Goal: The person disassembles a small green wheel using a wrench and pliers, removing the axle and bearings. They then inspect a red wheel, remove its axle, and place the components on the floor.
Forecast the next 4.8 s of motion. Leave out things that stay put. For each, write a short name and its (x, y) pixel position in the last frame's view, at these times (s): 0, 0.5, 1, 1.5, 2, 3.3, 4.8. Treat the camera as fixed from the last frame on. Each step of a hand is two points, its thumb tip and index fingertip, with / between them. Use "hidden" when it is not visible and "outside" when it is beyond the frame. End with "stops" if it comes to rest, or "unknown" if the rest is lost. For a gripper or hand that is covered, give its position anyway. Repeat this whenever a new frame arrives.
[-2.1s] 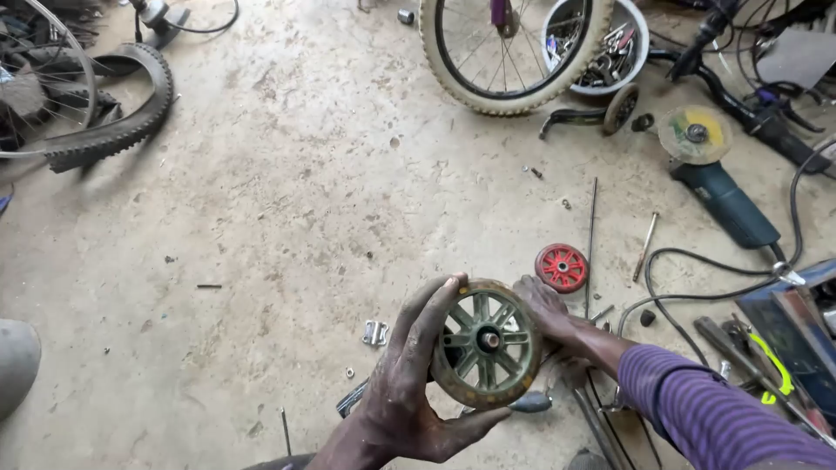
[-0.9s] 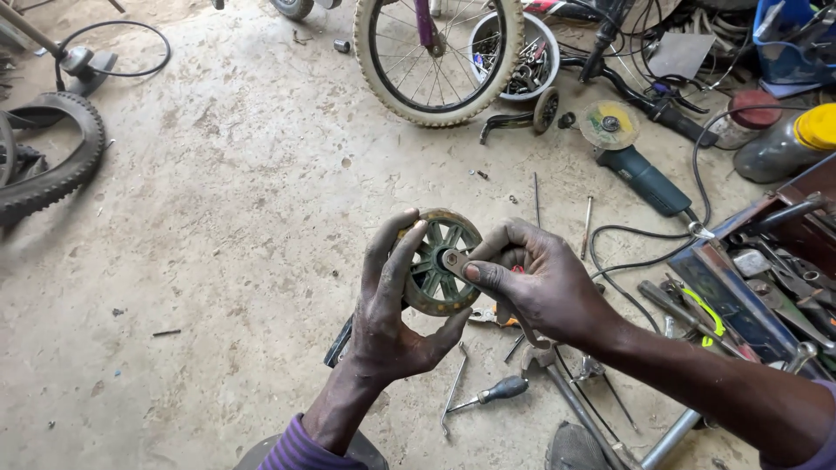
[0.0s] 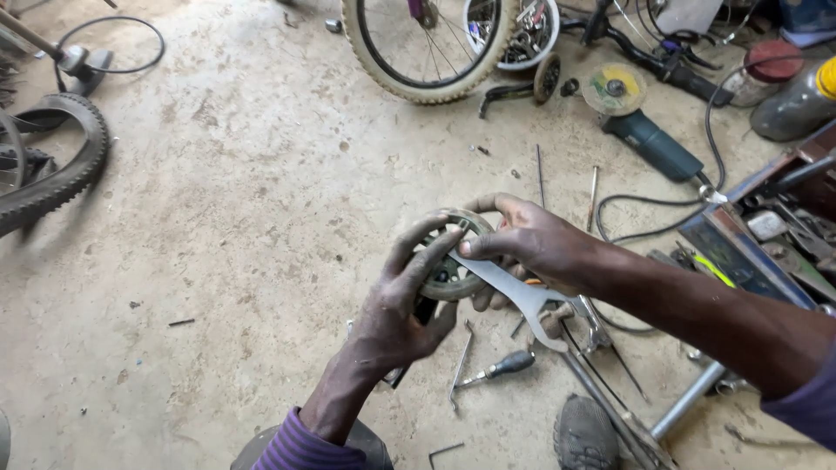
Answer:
small green spoked wheel: (447, 255) (431, 239) (369, 236) (398, 244) (387, 260) outside (270, 349)
flat silver forked spanner: (516, 290) (470, 262) (287, 217) (322, 217) (308, 239) outside (196, 386)
black metal wheel bracket: (413, 333) (393, 330) (379, 328) (387, 329) (382, 349) outside (311, 430)
long steel socket wrench: hidden hidden hidden hidden hidden outside (358, 354)
left hand: (459, 296)/(464, 230) (429, 254)/(421, 216) (354, 244)/(364, 248) (376, 239)/(392, 257) (373, 262)/(381, 272) outside (251, 348)/(280, 355)
right hand: (466, 245)/(465, 216) (442, 227)/(439, 207) (429, 184)/(429, 183) (407, 234)/(403, 218) (400, 252)/(398, 250) (495, 293)/(479, 287) (409, 364)/(405, 359)

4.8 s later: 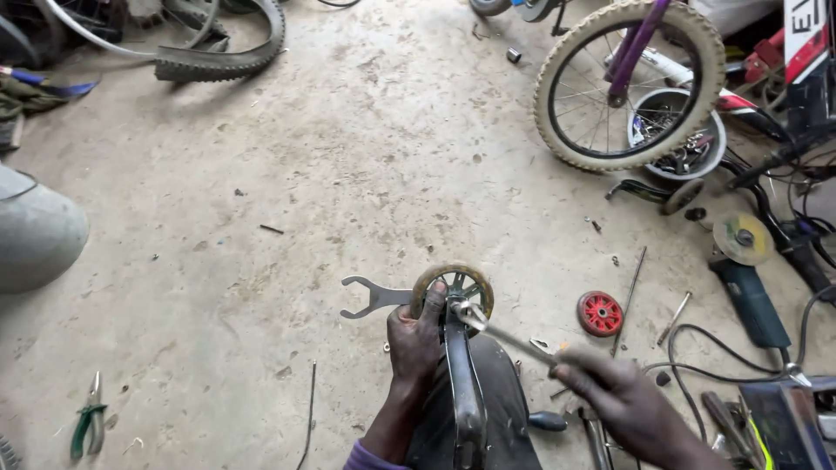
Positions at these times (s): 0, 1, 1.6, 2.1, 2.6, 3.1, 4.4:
small green spoked wheel: (452, 299) (465, 326) (489, 329) (500, 324) (554, 287) (547, 263) (551, 257)
flat silver forked spanner: (379, 296) (402, 300) (465, 269) (505, 273) (565, 232) (496, 226) (492, 237)
black metal wheel bracket: (464, 385) (468, 410) (477, 417) (486, 412) (564, 358) (628, 283) (629, 285)
long steel socket wrench: (516, 342) (503, 367) (524, 364) (601, 287) (642, 252) (588, 372) (548, 361)
left hand: (441, 290)/(454, 308) (467, 317)/(453, 334) (490, 307)/(482, 305) (511, 327)/(495, 287) (558, 231)/(540, 269) (543, 241)/(522, 247) (541, 249)/(524, 247)
right hand: (567, 376)/(552, 368) (527, 386)/(511, 378) (554, 375)/(533, 361) (503, 357)/(512, 343) (564, 311)/(566, 306) (582, 286)/(569, 308) (581, 270)/(554, 288)

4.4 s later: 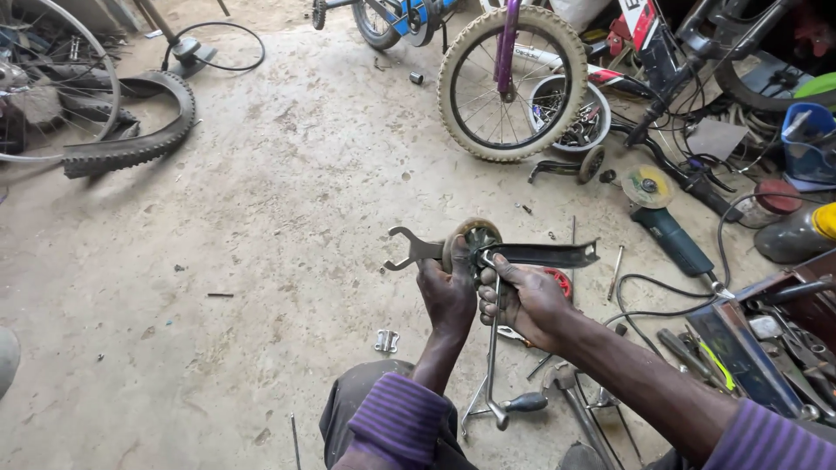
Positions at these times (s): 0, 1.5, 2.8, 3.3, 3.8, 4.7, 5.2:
small green spoked wheel: (473, 251) (464, 255) (443, 254) (452, 252) (476, 247) stops
flat silver forked spanner: (417, 248) (408, 248) (405, 252) (418, 263) (432, 273) (429, 289) (430, 292)
black metal wheel bracket: (542, 255) (531, 257) hidden hidden hidden (491, 293) (490, 295)
long steel socket wrench: (492, 342) (501, 341) (488, 424) stops
left hand: (461, 245)/(449, 249) (452, 245)/(446, 251) (447, 243)/(436, 247) (462, 243)/(443, 244) (488, 247)/(467, 234) (477, 258)/(460, 247) (481, 263)/(463, 249)
right hand: (500, 254)/(483, 277) (497, 259)/(484, 281) (466, 266)/(461, 270) (466, 268)/(472, 270) (489, 259)/(492, 265) (490, 263)/(485, 269) (494, 266)/(491, 272)

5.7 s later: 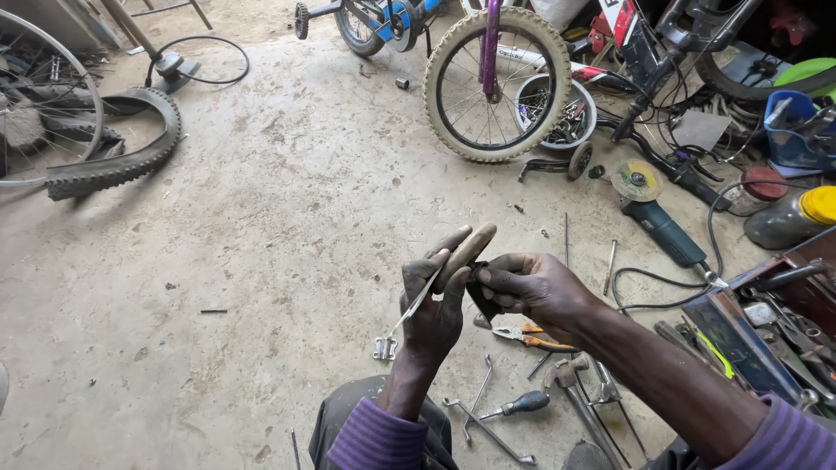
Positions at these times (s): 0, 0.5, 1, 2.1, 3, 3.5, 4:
flat silver forked spanner: (415, 302) (415, 300) (414, 297) (404, 290) stops
left hand: (465, 269)/(451, 258) (468, 267)/(450, 256) (470, 265)/(450, 255) (464, 262)/(443, 250) (462, 259)/(443, 247) (463, 257)/(441, 242) (458, 262)/(437, 248)

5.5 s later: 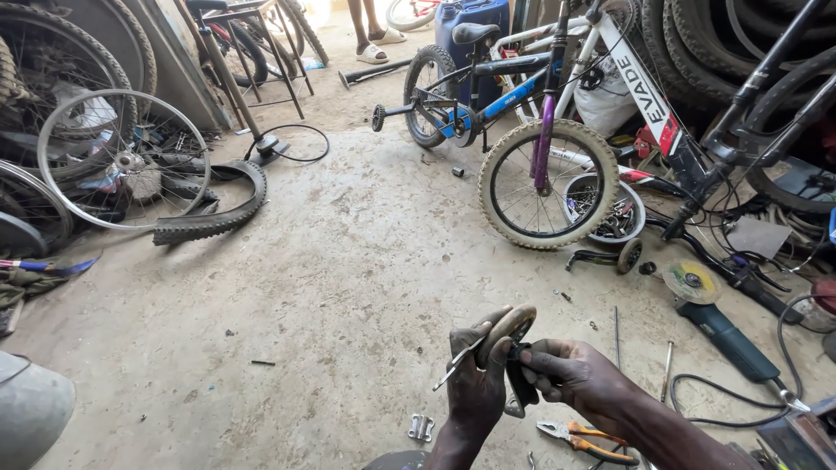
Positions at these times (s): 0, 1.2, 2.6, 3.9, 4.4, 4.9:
small green spoked wheel: (507, 334) (510, 337) (507, 340) (475, 343) (498, 351) (523, 352)
flat silver forked spanner: (456, 363) (458, 361) (452, 355) (406, 336) (427, 340) (448, 344)
black metal wheel bracket: (520, 384) (527, 386) (531, 381) outside outside outside
short steel axle bolt: hidden hidden hidden (475, 342) (498, 349) (531, 351)
left hand: (510, 341)/(510, 317) (510, 341)/(509, 319) (510, 336)/(499, 329) (438, 329)/(437, 336) (459, 330)/(462, 336) (482, 331)/(496, 323)
right hand: (525, 356)/(527, 371) (531, 353)/(528, 368) (531, 365)/(528, 356) (531, 438)/(541, 434) (533, 319)/(524, 305) (544, 365)/(536, 358)

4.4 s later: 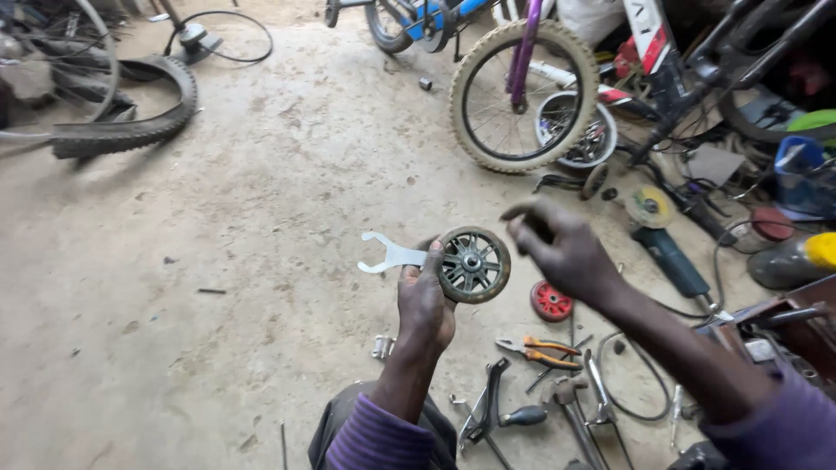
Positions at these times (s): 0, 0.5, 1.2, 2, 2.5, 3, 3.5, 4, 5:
small green spoked wheel: (472, 264) (502, 265) (515, 268) (517, 262) (545, 271) stops
flat silver forked spanner: (396, 255) (419, 258) (431, 258) (426, 263) (450, 263) (438, 260) stops
short steel axle bolt: (472, 262) (511, 264) (519, 266) (524, 256) (528, 274) (520, 274) (515, 272) stops
left hand: (431, 243)/(433, 249) (457, 244)/(474, 235) (497, 273)/(492, 254) (500, 263)/(497, 255) (514, 270)/(515, 262) (506, 270)/(511, 263) (498, 271)/(509, 262) (503, 278)/(509, 263) (498, 283)/(507, 266)
right hand: (514, 230)/(505, 215) (524, 278)/(517, 271) (532, 267)/(523, 256) (536, 254)/(518, 246) (533, 273)/(516, 274) (544, 273)/(527, 279) (544, 272)/(524, 276) (546, 271)/(523, 278) (538, 281)/(520, 282)

